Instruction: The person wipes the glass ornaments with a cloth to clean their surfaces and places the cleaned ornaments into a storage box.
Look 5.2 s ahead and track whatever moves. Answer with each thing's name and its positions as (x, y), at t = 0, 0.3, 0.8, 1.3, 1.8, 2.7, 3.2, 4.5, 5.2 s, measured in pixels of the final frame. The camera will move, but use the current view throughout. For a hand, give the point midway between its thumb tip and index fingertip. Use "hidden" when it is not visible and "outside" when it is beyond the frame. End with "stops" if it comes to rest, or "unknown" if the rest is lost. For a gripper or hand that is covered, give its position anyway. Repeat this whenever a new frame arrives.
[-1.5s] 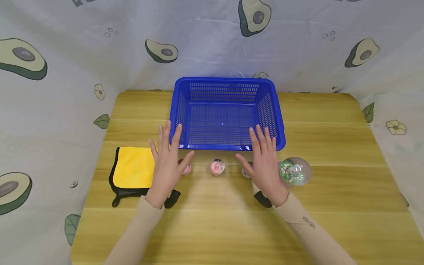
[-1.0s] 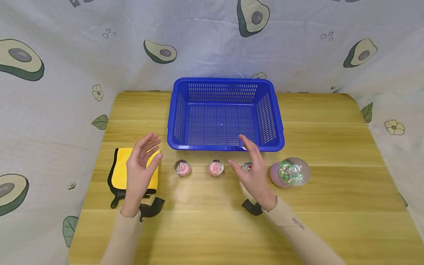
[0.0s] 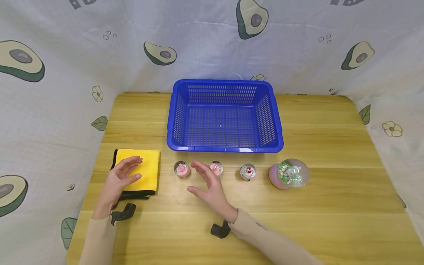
yellow cloth with black trim: (137, 172) (137, 172) (137, 172) (137, 172) (136, 173) (149, 174) (164, 175) (193, 166) (207, 178)
small snow globe with pink faceted base: (182, 169) (182, 169) (182, 169) (182, 169) (182, 170) (181, 177) (196, 170) (211, 167) (222, 166)
left hand: (146, 168) (147, 169) (149, 170) (156, 172) (158, 174) (158, 170) (163, 168) (186, 159) (216, 172)
right hand: (198, 176) (195, 174) (192, 171) (190, 170) (189, 170) (188, 178) (205, 171) (220, 168) (228, 165)

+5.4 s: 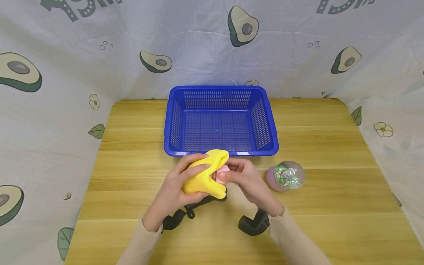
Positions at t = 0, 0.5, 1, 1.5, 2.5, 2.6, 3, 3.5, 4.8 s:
yellow cloth with black trim: (205, 177) (201, 179) (199, 178) (198, 180) (206, 173) (207, 173) (201, 175) (195, 177) (201, 181)
small snow globe with pink faceted base: (221, 174) (216, 171) (214, 175) (215, 179) (222, 175) (223, 177) (217, 173) (209, 177) (217, 174)
left hand: (217, 181) (211, 174) (205, 164) (205, 164) (215, 185) (216, 186) (212, 178) (202, 166) (210, 177)
right hand: (224, 172) (222, 171) (221, 178) (220, 182) (227, 168) (227, 169) (225, 170) (219, 181) (228, 175)

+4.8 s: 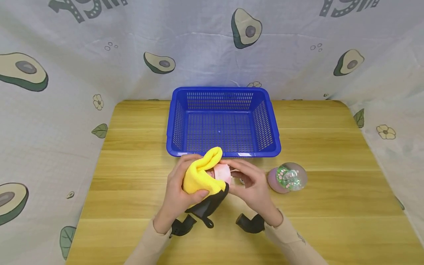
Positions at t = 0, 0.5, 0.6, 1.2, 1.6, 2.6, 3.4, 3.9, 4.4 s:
small snow globe with pink faceted base: (219, 174) (227, 180) (225, 178) (217, 172) (212, 182) (218, 171) (220, 167) (230, 162) (237, 164)
left hand: (213, 177) (223, 188) (221, 185) (211, 173) (201, 165) (212, 177) (214, 178) (200, 170) (197, 170)
right hand: (231, 175) (230, 174) (227, 174) (225, 172) (217, 186) (231, 172) (232, 164) (243, 157) (251, 156)

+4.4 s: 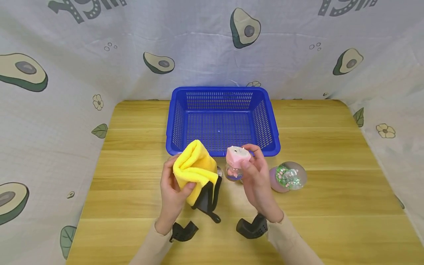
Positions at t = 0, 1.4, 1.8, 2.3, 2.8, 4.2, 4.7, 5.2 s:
yellow cloth with black trim: (197, 175) (206, 185) (213, 184) (205, 186) (201, 188) (205, 187) (199, 188) (205, 189)
small snow globe with pink faceted base: (236, 163) (218, 176) (228, 177) (221, 175) (215, 178) (218, 176) (209, 177) (221, 178)
left hand: (196, 169) (214, 176) (222, 188) (214, 174) (206, 166) (212, 176) (201, 166) (212, 177)
right hand: (250, 155) (229, 178) (229, 172) (227, 173) (222, 184) (226, 176) (220, 193) (229, 180)

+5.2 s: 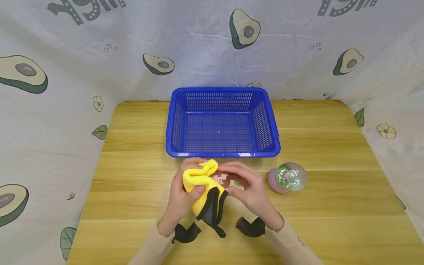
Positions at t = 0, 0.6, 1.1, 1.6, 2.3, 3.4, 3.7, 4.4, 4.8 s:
yellow cloth with black trim: (204, 191) (213, 181) (206, 187) (202, 193) (202, 190) (201, 185) (192, 184) (170, 189) (165, 194)
small snow globe with pink faceted base: (220, 179) (227, 178) (216, 174) (215, 180) (217, 178) (219, 172) (220, 168) (214, 140) (206, 119)
left hand: (211, 178) (226, 188) (213, 173) (209, 171) (208, 174) (205, 174) (192, 173) (170, 180) (164, 184)
right hand: (228, 181) (233, 172) (226, 173) (221, 182) (222, 179) (228, 169) (229, 164) (223, 134) (215, 112)

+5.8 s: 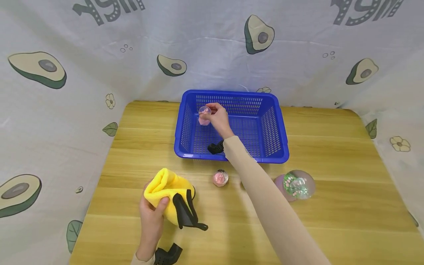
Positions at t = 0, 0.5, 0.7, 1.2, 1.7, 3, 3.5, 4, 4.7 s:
yellow cloth with black trim: (172, 197) (171, 196) (171, 196) (174, 196) (174, 196) (179, 191) (180, 190) (180, 189) hidden
small snow globe with pink faceted base: (205, 116) (201, 120) (200, 121) (199, 122) stops
left hand: (171, 188) (172, 188) (172, 188) (175, 187) (175, 188) (179, 183) stops
right hand: (211, 110) (207, 115) (207, 117) (206, 119) (205, 117) (235, 134) (237, 163) (236, 179) (228, 179)

